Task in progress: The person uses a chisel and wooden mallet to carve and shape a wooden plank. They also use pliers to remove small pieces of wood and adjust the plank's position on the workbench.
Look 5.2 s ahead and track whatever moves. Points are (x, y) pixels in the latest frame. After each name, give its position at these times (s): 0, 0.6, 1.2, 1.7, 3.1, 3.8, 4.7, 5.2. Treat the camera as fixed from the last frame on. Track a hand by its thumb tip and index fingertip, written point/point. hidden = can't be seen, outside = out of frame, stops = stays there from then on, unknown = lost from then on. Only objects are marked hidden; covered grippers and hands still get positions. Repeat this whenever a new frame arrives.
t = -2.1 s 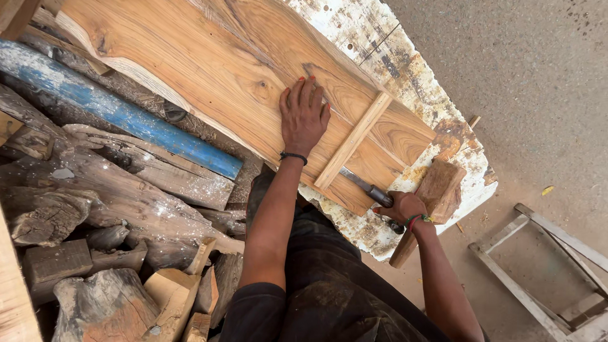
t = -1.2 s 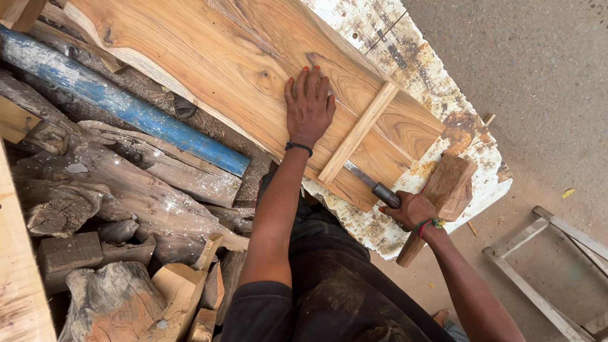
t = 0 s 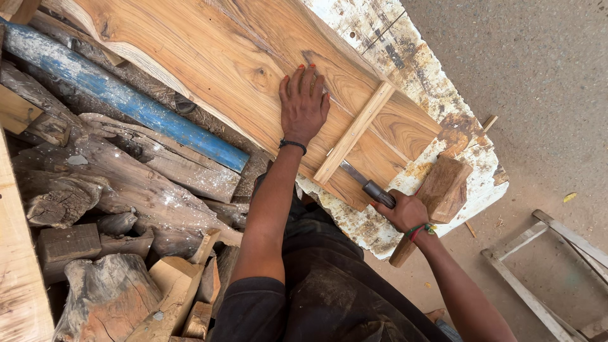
narrow wooden strip with nails: (354, 133) (354, 133) (354, 133) (354, 133) (354, 133) (354, 133) (420, 179) (551, 159)
steel chisel with dark handle: (368, 185) (356, 179) (387, 152) (383, 156) (374, 141) (412, 153) (392, 152) (391, 151)
left hand: (327, 94)/(320, 76) (317, 92)/(315, 76) (311, 87)/(307, 75) (312, 90)/(307, 77) (311, 87)/(307, 75) (320, 87)/(312, 74) (377, 188)/(352, 177) (405, 157)/(381, 150)
right hand: (372, 204)/(388, 203) (363, 206)/(385, 206) (393, 174)/(409, 182) (391, 177)/(409, 185) (380, 168)/(404, 170) (403, 179)/(417, 193) (376, 171)/(371, 180) (376, 172)/(372, 178)

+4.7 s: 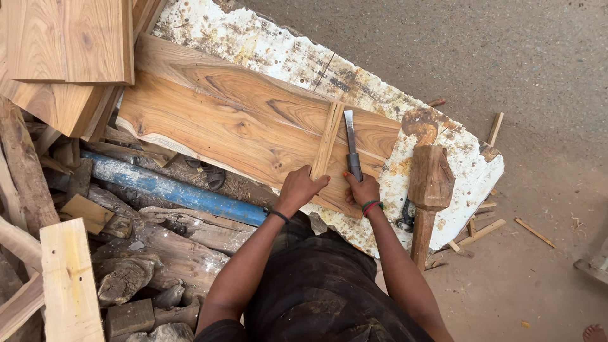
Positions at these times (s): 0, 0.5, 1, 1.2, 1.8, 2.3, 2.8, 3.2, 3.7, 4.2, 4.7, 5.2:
narrow wooden strip with nails: (327, 143) (300, 58) (353, 159) (352, 173) (429, 231) (567, 285) hidden hidden hidden hidden hidden hidden
steel chisel with dark handle: (352, 152) (352, 152) (409, 192) (400, 189) (417, 197) stops
wooden mallet: (428, 193) (428, 193) (428, 193) (428, 193) (428, 193) (428, 193) (428, 193) (428, 194) (468, 174) (519, 167) (572, 145) (531, 161)
red-handled pincer pliers: (407, 211) (407, 211) (407, 211) (407, 211) (407, 211) (407, 211) (407, 211) (407, 211) (417, 201) (464, 188) (507, 197) (472, 204)
left hand: (331, 177)/(312, 178) (296, 125)/(272, 126) (311, 185)/(305, 179) (316, 189)/(318, 186) (384, 238)/(398, 240) (396, 231)/(399, 222) (375, 218)/(377, 207) (401, 229)/(400, 216) (421, 240)/(419, 216) (453, 214)/(449, 206) (486, 224)/(485, 217) (459, 247)/(462, 240)
right hand: (344, 172)/(347, 184) (343, 173)/(348, 182) (390, 208)/(392, 215) (388, 214)/(402, 214) (437, 230)/(417, 212) (544, 281)/(538, 275) (501, 274)/(498, 275) (426, 243)/(448, 236) (465, 223)/(487, 215) (480, 216)/(501, 219) (551, 209)/(581, 205) (518, 211)/(532, 203)

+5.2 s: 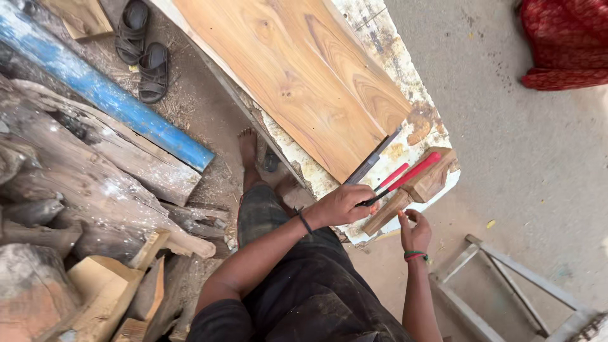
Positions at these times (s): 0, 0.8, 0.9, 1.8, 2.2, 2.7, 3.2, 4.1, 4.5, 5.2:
red-handled pincer pliers: (385, 188) (395, 81) (395, 72) (399, 60) (401, 59) (399, 56) (395, 53) (405, 39) (394, 56) (482, 221)
left hand: (371, 212)/(374, 208) (404, 51)/(397, 57) (401, 41)/(393, 48) (407, 57)/(399, 60) (405, 54)/(408, 49) (400, 55)/(402, 44) (381, 50)/(386, 32) (399, 56)/(393, 34) (387, 52)/(383, 17) (358, 55)/(350, 47)
right hand: (400, 211)/(408, 210) (441, 96)/(419, 102) (436, 81)/(414, 87) (412, 27)/(433, 11) (418, 22)/(436, 17) (417, 13)/(423, 2) (419, 15)/(423, 12) (422, 1)/outside (424, 17)/(420, 24) (517, 220)/(528, 224)

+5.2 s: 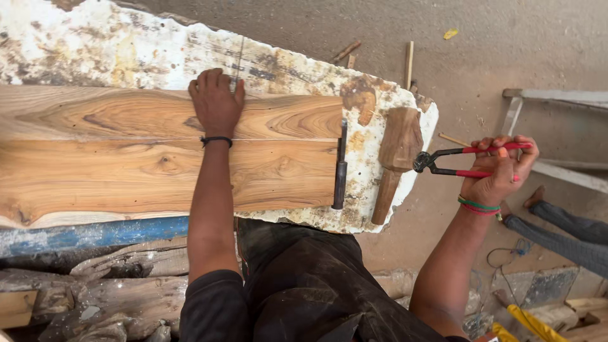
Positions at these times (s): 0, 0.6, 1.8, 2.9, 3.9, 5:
wide live-edge wooden plank: (161, 150) (161, 150) (161, 150) (161, 150) (168, 150) (209, 148)
red-handled pincer pliers: (465, 161) (488, 190) (394, 219) (49, 41) (85, 86) hidden
left hand: (240, 81)/(227, 80) (288, 170)/(271, 155) (412, 273)/(409, 219) (85, 47)/(90, 54) (131, 247)/(126, 240) (284, 249)/(288, 245)
right hand: (499, 149)/(517, 141) (495, 191)/(502, 178) (423, 246)/(421, 258) (319, 196)/(320, 190) (297, 119)/(306, 90) (352, 214)/(365, 201)

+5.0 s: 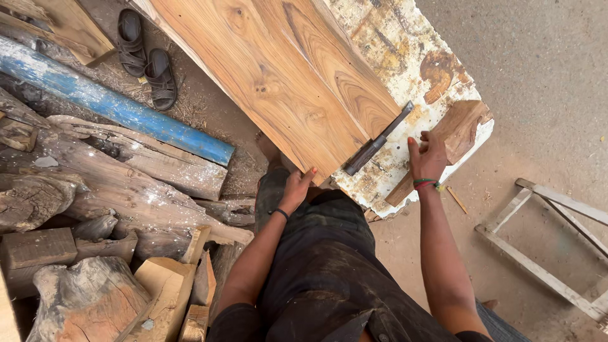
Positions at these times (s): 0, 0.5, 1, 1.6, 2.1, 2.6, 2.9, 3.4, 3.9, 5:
wide live-edge wooden plank: (277, 62) (270, 78) (262, 89) (270, 91) (271, 97) (273, 101) (284, 100) (276, 97) (275, 97) (262, 78)
steel chisel with dark handle: (378, 141) (378, 138) (387, 142) (364, 165) (367, 167) (365, 171) (359, 161) (354, 162) (359, 162) (336, 127)
left hand: (315, 169)/(313, 174) (305, 175)/(302, 178) (275, 166)/(271, 160) (273, 145)/(240, 141) (272, 143)/(239, 138) (275, 144)/(242, 140) (273, 133)/(241, 127) (275, 140)/(242, 134) (273, 136)/(241, 131) (277, 147)/(246, 142)
right hand: (408, 141)/(422, 136) (358, 159)/(368, 157) (378, 180)/(393, 166) (382, 196)/(387, 174) (387, 196)/(389, 178) (386, 195)/(388, 178) (383, 191)/(387, 171) (376, 188)/(380, 171) (382, 185)/(385, 167) (361, 153)/(362, 135)

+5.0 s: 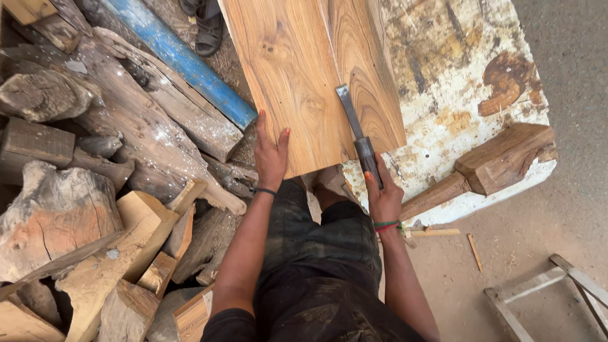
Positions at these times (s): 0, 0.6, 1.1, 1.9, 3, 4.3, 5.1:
wide live-edge wooden plank: (312, 57) (310, 53) (315, 58) (312, 55) (317, 51) (313, 43) (313, 39)
steel chisel with dark handle: (361, 138) (369, 169) (374, 164) (363, 120) (368, 104) (362, 122) (364, 80)
left hand: (288, 130)/(260, 111) (289, 127)/(262, 108) (291, 126)/(263, 107) (291, 138)/(265, 120) (298, 132)/(272, 113) (297, 136)/(272, 117) (299, 140)/(274, 121)
right hand: (369, 174)/(379, 157) (375, 202)/(387, 185) (379, 196)/(392, 176) (370, 157)/(383, 138) (373, 142)/(387, 125) (368, 155)/(382, 140) (372, 116)/(385, 99)

